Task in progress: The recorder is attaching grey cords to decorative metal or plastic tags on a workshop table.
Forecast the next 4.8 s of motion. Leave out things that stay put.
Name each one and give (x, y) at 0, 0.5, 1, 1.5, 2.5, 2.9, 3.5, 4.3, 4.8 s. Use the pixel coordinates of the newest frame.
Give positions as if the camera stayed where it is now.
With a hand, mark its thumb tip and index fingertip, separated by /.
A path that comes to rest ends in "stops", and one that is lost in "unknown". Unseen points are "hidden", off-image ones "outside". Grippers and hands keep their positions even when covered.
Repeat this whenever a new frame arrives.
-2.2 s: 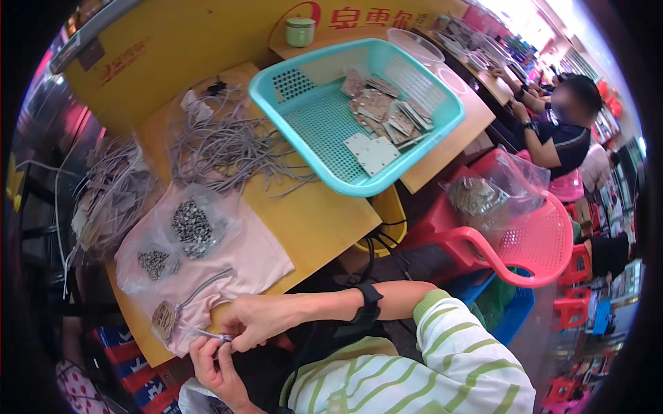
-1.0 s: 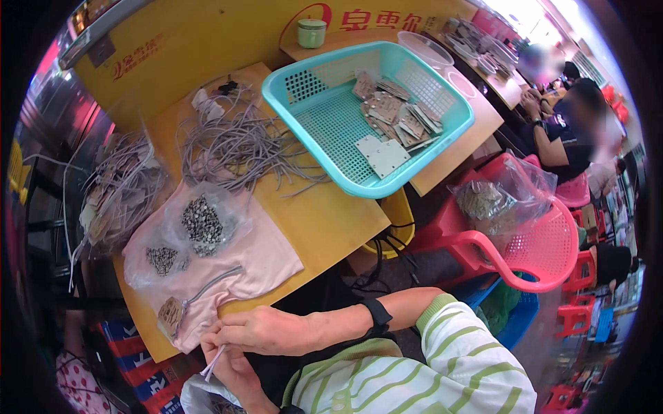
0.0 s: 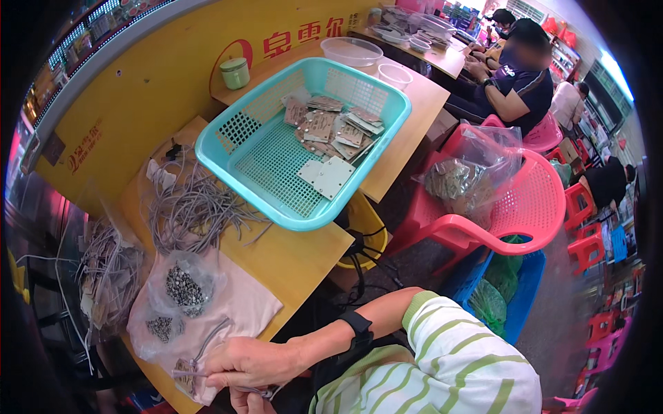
brown tag with knotted grey cord: (265, 392) (284, 402) (297, 382) (287, 331) (282, 323) (282, 319) (277, 303) (274, 404) outside
small clear plastic bowl: (395, 75) (395, 75) (395, 75) (395, 75) (379, 40) (364, 49) stops
left hand: (252, 390)/(243, 377) (262, 390)/(278, 390) (284, 367)/(296, 370) (268, 310)/(280, 319) (259, 308)/(269, 306) (262, 304)/(273, 303) (262, 308)/(264, 301) (255, 393)/(249, 380) (225, 411)/(240, 387)
right hand: (212, 383)/(220, 379) (210, 371)/(224, 374) (226, 318)/(240, 328) (411, 63)/(396, 65) (379, 57)/(378, 52) (370, 60)/(368, 61) (255, 128)/(253, 123) (231, 404)/(244, 398) (201, 384)/(221, 403)

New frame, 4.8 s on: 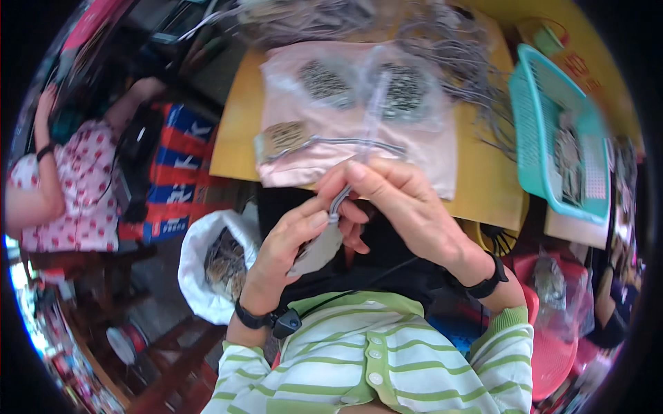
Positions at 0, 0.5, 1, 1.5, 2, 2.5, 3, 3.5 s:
brown tag with knotted grey cord: (319, 248) (195, 301) (223, 299) hidden hidden hidden hidden hidden
brown studded printed tag: (566, 120) (566, 120) (566, 120) (566, 120) (566, 120) (549, 110) (593, 101) (421, 190)
left hand: (322, 218)/(359, 213) (206, 274)/(211, 273) (213, 289)/(207, 289) (212, 220)/(207, 216) (247, 204)/(239, 199) (289, 222)/(283, 216) (335, 228)/(337, 224) (308, 186)/(371, 143)
right hand: (354, 169)/(331, 206) (364, 183)/(356, 198) (594, 106)/(570, 95) (567, 153)/(572, 137) (563, 148)/(571, 130) (553, 118)/(564, 116) (599, 113)/(600, 108) (443, 214)/(437, 198)

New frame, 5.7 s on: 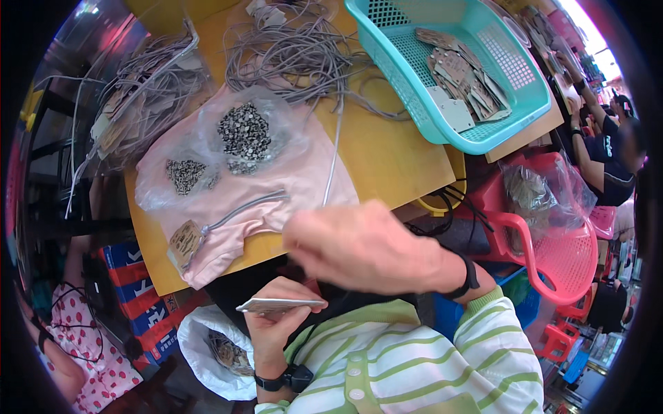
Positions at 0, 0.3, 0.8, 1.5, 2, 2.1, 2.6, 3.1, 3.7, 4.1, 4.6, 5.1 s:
brown studded printed tag: (282, 305) (258, 311) (351, 102) (301, 74) (293, 74) (293, 72) (268, 128) (242, 251) (247, 248) (252, 249) (257, 248) (256, 245)
grey cord: (333, 166) (318, 208) (332, 276) (452, 241) (443, 292) (464, 297) (506, 396) (281, 241) (282, 242) (286, 249) (287, 247) (280, 248)
left hand: (312, 309)/(310, 299) (284, 308)/(283, 305) (371, 111)/(368, 101) (327, 72)/(317, 68) (316, 73)/(308, 69) (316, 71)/(309, 66) (290, 135)/(294, 124) (250, 262)/(262, 244) (254, 257)/(266, 244) (259, 262)/(273, 245) (268, 260)/(285, 249) (267, 254)/(279, 239)
right hand: (309, 237)/(310, 226) (286, 368)/(287, 360) outside (578, 390)/(568, 387) unknown

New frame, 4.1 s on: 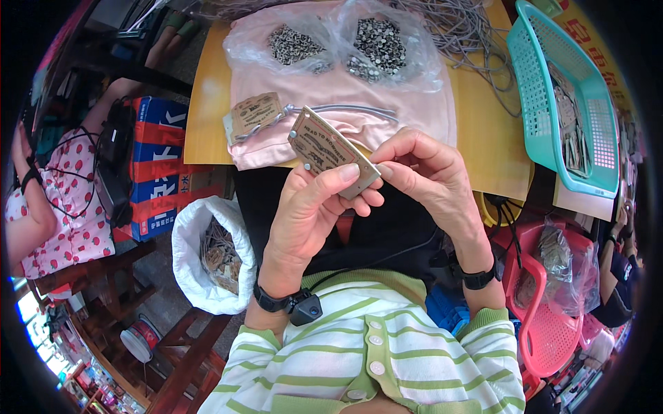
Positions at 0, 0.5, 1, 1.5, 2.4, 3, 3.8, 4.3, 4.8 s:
brown studded printed tag: (333, 152) (341, 153) (339, 151) (319, 155) (203, 179) (370, 245) (376, 224) (374, 221) (372, 219)
grey cord: (377, 168) (381, 166) (371, 163) (397, 154) (388, 156) (409, 246) (416, 221) (405, 219) (413, 216)
left hand: (343, 166)/(360, 158) (355, 169)/(372, 167) (355, 162)/(371, 155) (344, 162)/(355, 142) (228, 186)/(225, 153) (384, 258)/(388, 252) (391, 243)/(399, 230) unknown
right hand: (384, 166)/(377, 160) (388, 170)/(381, 159) (394, 165)/(388, 145) (474, 118)/(459, 101) (494, 130)/(485, 132) (484, 125)/(483, 121) (472, 84)/(473, 88) (462, 78)/(467, 85) (464, 79)/(468, 86)

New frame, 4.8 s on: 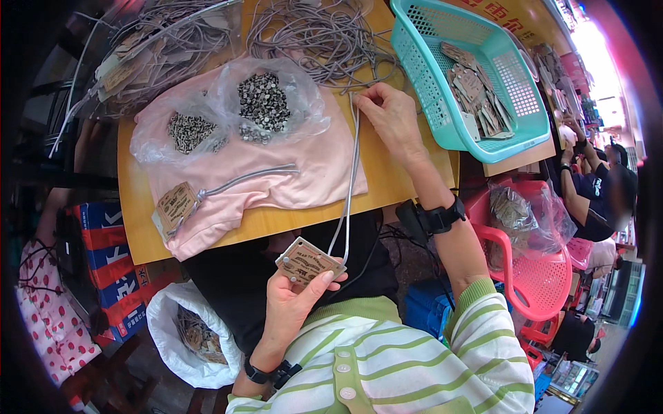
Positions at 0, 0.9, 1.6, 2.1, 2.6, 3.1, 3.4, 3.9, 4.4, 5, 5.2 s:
brown studded printed tag: (309, 265) (235, 261) (183, 225) (226, 225) (282, 241) (284, 232) (272, 221) (280, 216) (288, 193) (280, 200) (281, 197)
grey cord: (346, 248) (276, 223) (237, 221) (295, 236) (340, 255) (339, 250) (326, 242) (326, 241) (329, 230) (314, 231) (313, 228)
left hand: (329, 275)/(333, 260) (267, 258)/(249, 238) (209, 227)/(196, 201) (252, 236)/(223, 207) (307, 259)/(276, 225) (308, 254)/(278, 211) (293, 245)/(264, 202) (299, 242)/(285, 226) (300, 224)/(293, 210) (287, 221)/(274, 208) (286, 220)/(273, 206)
right hand: (358, 98)/(364, 102) (423, 53)/(409, 49) (567, 147)/(555, 139) (545, 150)/(533, 127) (518, 141)/(510, 124) (452, 121)/(451, 101) (456, 116)/(444, 102) (306, 212)/(316, 220) (305, 193)/(311, 207) (292, 201)/(293, 211) (289, 196)/(290, 205)

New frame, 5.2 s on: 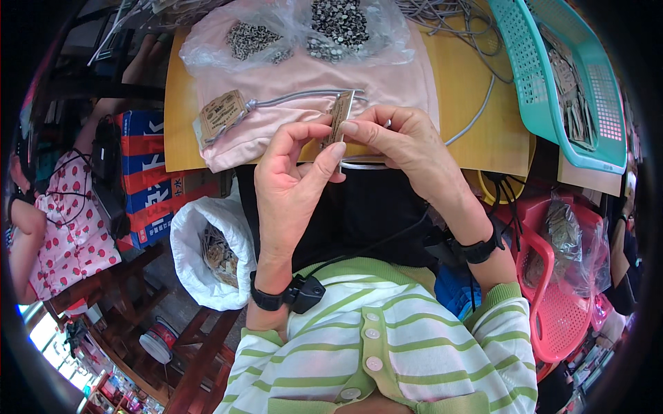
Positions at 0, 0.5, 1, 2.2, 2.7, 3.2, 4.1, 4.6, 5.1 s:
brown studded printed tag: (340, 122) (336, 119) (334, 115) (314, 110) (324, 107) (325, 108) (336, 105) (335, 108) (335, 112)
grey cord: (368, 166) (362, 161) (358, 160) (336, 153) (349, 163) (350, 168) (357, 180) (366, 176) (366, 169)
left hand: (339, 148)/(328, 130) (333, 143)/(324, 128) (326, 141)/(330, 126) (300, 125)/(299, 112) (309, 132)/(310, 117) (310, 129)/(311, 115) (317, 133)/(328, 116) (327, 124)/(333, 104) (321, 115)/(328, 103)
right hand: (350, 121)/(349, 134) (347, 114)/(346, 129) (342, 118)/(348, 127) (326, 116)/(332, 114) (330, 112)/(327, 114) (335, 112)/(332, 114) (342, 109)/(342, 119) (343, 107)/(347, 119) (341, 104)/(345, 114)

